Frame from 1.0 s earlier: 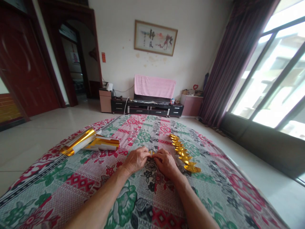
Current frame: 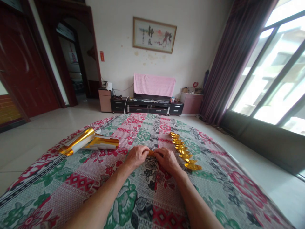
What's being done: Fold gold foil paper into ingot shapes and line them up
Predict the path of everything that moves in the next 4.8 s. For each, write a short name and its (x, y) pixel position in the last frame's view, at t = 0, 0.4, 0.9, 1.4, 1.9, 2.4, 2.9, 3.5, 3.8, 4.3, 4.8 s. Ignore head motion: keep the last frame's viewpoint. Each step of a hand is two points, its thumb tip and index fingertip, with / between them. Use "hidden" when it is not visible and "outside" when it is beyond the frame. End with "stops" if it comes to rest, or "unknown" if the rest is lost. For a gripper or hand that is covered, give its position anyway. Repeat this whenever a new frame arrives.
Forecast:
right hand: (156, 153)/(154, 154) (156, 152)/(154, 154) (156, 152)/(154, 153) (157, 152)/(155, 156) (156, 151)/(156, 155) (157, 151)/(155, 154) (157, 155)/(153, 154) (156, 154)/(153, 152) (156, 153)/(153, 149) stops

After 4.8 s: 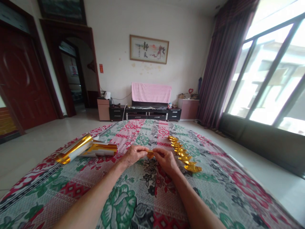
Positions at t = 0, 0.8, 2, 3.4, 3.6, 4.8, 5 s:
folded gold foil paper: (150, 155) (151, 153) (151, 153) (151, 153) (151, 154) (150, 148) (149, 150)

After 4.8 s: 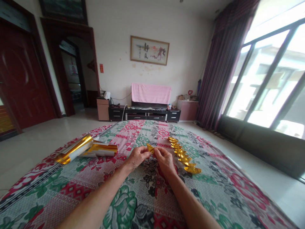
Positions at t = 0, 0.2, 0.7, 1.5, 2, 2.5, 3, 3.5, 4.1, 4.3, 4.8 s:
right hand: (156, 149)/(153, 151) (151, 154)/(150, 158) (152, 152)/(152, 151) (152, 154)/(152, 155) (151, 154)/(149, 155) (151, 154)/(150, 157) (151, 155)/(150, 157) (152, 155)/(148, 157) (152, 154)/(150, 158) (152, 154)/(150, 157) (153, 153)/(149, 155)

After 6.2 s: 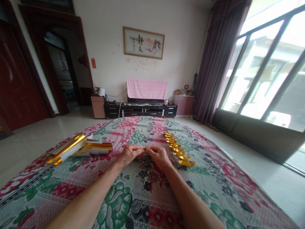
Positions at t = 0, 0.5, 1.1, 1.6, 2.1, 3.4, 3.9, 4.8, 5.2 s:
right hand: (147, 149)/(145, 152) (148, 149)/(146, 152) (147, 149)/(145, 153) (147, 152)/(143, 152) (147, 151)/(145, 153) (147, 150)/(145, 152) (151, 145)/(147, 144) (146, 150)/(143, 150) (146, 151)/(145, 152)

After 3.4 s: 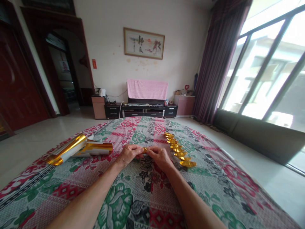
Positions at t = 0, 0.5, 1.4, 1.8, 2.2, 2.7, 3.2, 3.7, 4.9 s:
right hand: (147, 151)/(145, 152) (152, 146)/(148, 144) (147, 151)/(144, 151) (146, 151)/(145, 152) (148, 149)/(145, 149) (146, 151)/(144, 150) stops

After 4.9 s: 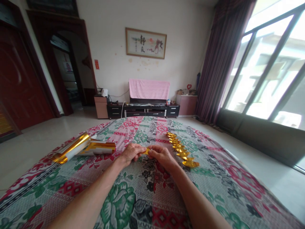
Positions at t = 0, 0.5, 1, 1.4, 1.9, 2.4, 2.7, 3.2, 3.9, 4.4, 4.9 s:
folded gold foil paper: (147, 151) (146, 150) (146, 152) (146, 151) (149, 146) (149, 146) (149, 147) (149, 148) (150, 146) (152, 148) (150, 149)
left hand: (146, 148)/(142, 153) (148, 153)/(148, 153) (144, 153)/(147, 148) (144, 151)/(146, 146) (145, 148)/(145, 145) (148, 149)/(146, 147) (147, 149)/(146, 147) (148, 151)/(148, 148) (148, 150)/(149, 148) (149, 152)/(151, 151) (149, 153)/(151, 146)
right hand: (149, 151)/(147, 151) (149, 151)/(148, 151) (150, 151)/(148, 149) (152, 150)/(149, 147) (151, 149)/(147, 146) (151, 148)/(147, 148) (151, 147)/(148, 149) (150, 149)/(148, 149) (151, 147)/(148, 149) (154, 152)/(149, 145) (154, 150)/(150, 146)

